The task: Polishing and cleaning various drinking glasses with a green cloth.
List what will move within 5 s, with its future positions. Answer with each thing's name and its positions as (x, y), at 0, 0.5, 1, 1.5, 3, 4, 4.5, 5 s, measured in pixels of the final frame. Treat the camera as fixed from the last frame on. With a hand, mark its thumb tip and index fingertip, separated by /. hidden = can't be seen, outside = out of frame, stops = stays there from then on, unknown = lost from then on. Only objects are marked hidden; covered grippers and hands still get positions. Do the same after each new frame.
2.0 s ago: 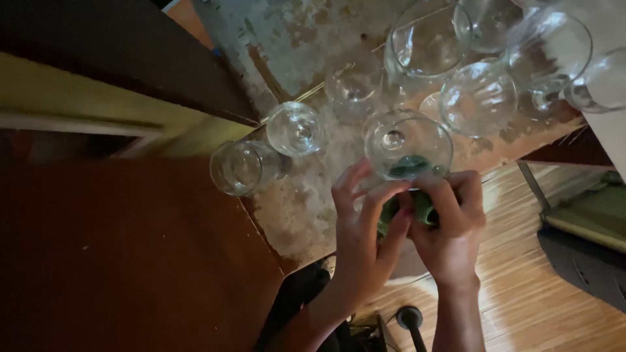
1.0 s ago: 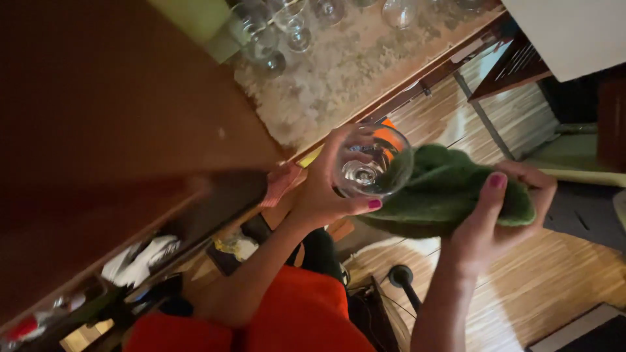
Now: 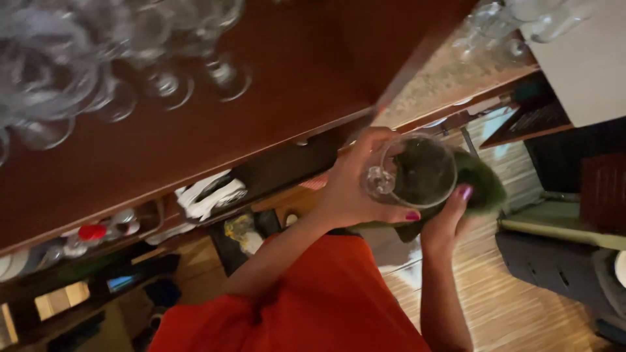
green cloth: (445, 186) (361, 199) (362, 163) (310, 191) (251, 188) (220, 231) (236, 237) (244, 177)
large smooth wine glass: (406, 173) (332, 160) (292, 191) (232, 193) (143, 210) (148, 180) (180, 186) (166, 225)
left hand: (412, 215)/(398, 138) (314, 177)/(305, 139) (296, 232)/(279, 164) (189, 210)/(208, 170) (146, 261)/(113, 205) (193, 220)/(147, 201) (208, 231)/(138, 208) (201, 253)/(125, 211)
right hand: (468, 188)/(457, 169) (362, 199)/(373, 152) (378, 137)/(385, 118) (314, 188)/(323, 156) (231, 232)/(218, 199) (212, 231)/(201, 198) (232, 231)/(208, 209) (240, 194)/(245, 143)

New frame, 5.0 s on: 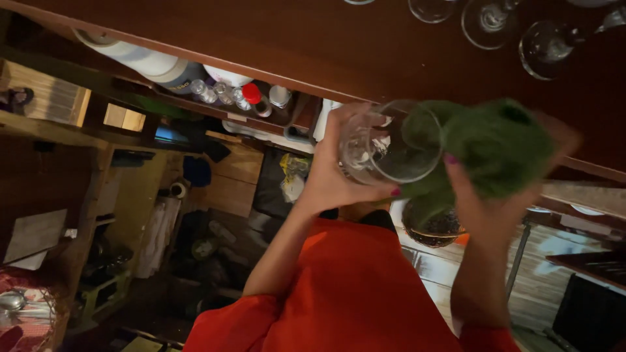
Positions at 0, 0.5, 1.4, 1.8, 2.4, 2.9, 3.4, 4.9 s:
green cloth: (479, 152) (404, 142) (398, 149) (376, 141) (376, 135) (382, 134) (418, 134) (375, 144)
large smooth wine glass: (389, 144) (349, 154) (355, 152) (346, 152) (345, 144) (363, 144) (388, 148) (362, 143)
left hand: (396, 188)/(366, 107) (373, 179)/(356, 110) (372, 182)/(341, 117) (366, 181)/(333, 118) (367, 173)/(331, 110) (387, 174)/(354, 110) (406, 183)/(380, 110) (388, 171)/(372, 103)
right hand: (450, 161)/(526, 127) (395, 187)/(390, 140) (385, 162)/(411, 92) (366, 169)/(361, 142) (389, 157)/(386, 111) (375, 147)/(368, 124) (412, 145)/(426, 108) (387, 151)/(366, 136)

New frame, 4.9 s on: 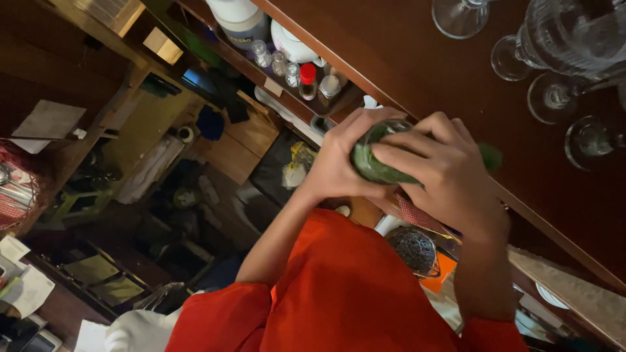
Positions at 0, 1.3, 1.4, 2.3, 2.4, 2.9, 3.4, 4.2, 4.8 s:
green cloth: (386, 156) (383, 162) (380, 160) (380, 158) (377, 160) (385, 149) (365, 145) (374, 146) (369, 151)
large smooth wine glass: (375, 152) (369, 152) (368, 152) (365, 153) (363, 153) (355, 147) (348, 145) (348, 140) (351, 145)
left hand: (388, 187)/(398, 117) (387, 189)/(396, 119) (388, 181)/(391, 117) (383, 189)/(389, 121) (386, 192)/(388, 123) (369, 180)/(363, 109) (373, 169)/(363, 108) (363, 170)/(353, 104) (363, 175)/(365, 108)
right hand: (394, 168)/(381, 145) (390, 164)/(382, 146) (388, 160)/(380, 139) (380, 174)/(387, 147) (378, 174)/(386, 147) (391, 151)/(400, 135) (377, 165)/(362, 127) (386, 139)/(393, 119) (368, 175)/(363, 129)

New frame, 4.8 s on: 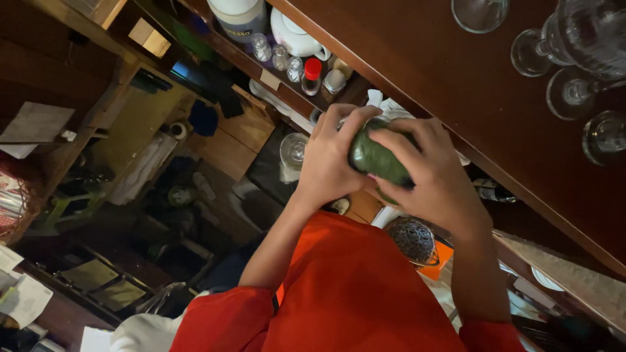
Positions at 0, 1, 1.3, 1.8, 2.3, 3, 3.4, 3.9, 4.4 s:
green cloth: (381, 154) (406, 241) (416, 248) (474, 274) (543, 288) (556, 274) (580, 270) (585, 269) (582, 259)
large smooth wine glass: (362, 149) (460, 181) (536, 201) outside outside outside outside outside outside
left hand: (375, 178)/(377, 111) (456, 223)/(453, 136) (490, 244)/(511, 158) (536, 272)/(559, 231) outside outside (596, 229)/(621, 214) (593, 228)/outside (580, 220)/(625, 200)
right hand: (380, 178)/(376, 133) (403, 198)/(418, 165) (449, 212)/(462, 197) (512, 252)/(541, 235) (587, 271)/(623, 254) (595, 249)/outside (596, 259)/(624, 237) (610, 242)/outside (596, 233)/outside

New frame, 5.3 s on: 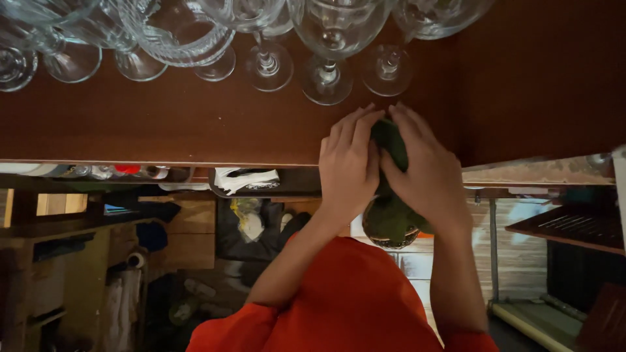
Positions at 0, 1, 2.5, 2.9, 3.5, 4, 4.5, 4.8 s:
green cloth: (391, 181) (428, 263) (559, 198) (551, 165) (544, 168) (550, 182) (574, 244) (558, 236)
fluted sundae glass: hidden hidden (575, 142) (575, 142) (559, 149) (568, 172) (550, 199) (523, 204)
left hand: (371, 143)/(379, 111) (438, 231)/(445, 219) (562, 188)/(566, 182) (558, 163)/(567, 150) (554, 162)/(564, 151) (574, 182)/(575, 136) (559, 223)/(570, 183) (537, 237)/(539, 187)
right hand: (382, 154)/(394, 104) (457, 242)/(464, 227) (568, 196)/(584, 186) (557, 161)/(586, 149) (553, 163)/(568, 154) (563, 190)/(576, 180) (611, 244)/(617, 243) (537, 232)/(578, 231)

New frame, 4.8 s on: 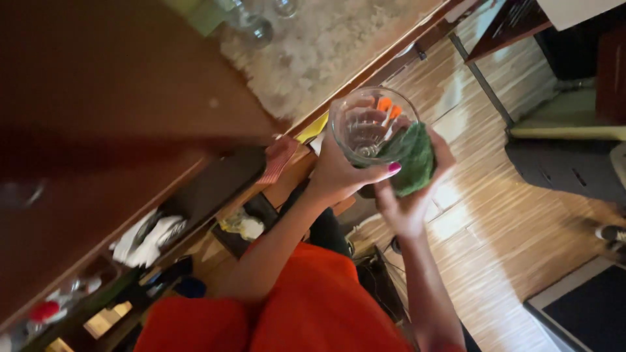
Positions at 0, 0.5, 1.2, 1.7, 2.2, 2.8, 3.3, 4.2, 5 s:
green cloth: (409, 159) (357, 221) (238, 254) (178, 262) (174, 291) (87, 337) (85, 328) (104, 293) (58, 342)
fluted sundae glass: (373, 127) (321, 155) (211, 186) (143, 244) (134, 240) (139, 289) (118, 301) (132, 284) (104, 293)
left hand: (394, 170)/(369, 101) (342, 207)/(289, 140) (163, 255)/(159, 188) (150, 309)/(70, 264) (139, 305)/(63, 269) (146, 318)/(33, 308) (122, 324)/(5, 337) (140, 308)/(41, 304) (101, 310)/outside
right hand: (380, 173)/(432, 134) (352, 210)/(372, 173) (228, 241)/(236, 203) (152, 239)/(132, 203) (136, 256)/(108, 226) (108, 325)/outside (133, 328)/outside (111, 318)/(73, 319) (56, 339)/(32, 321)

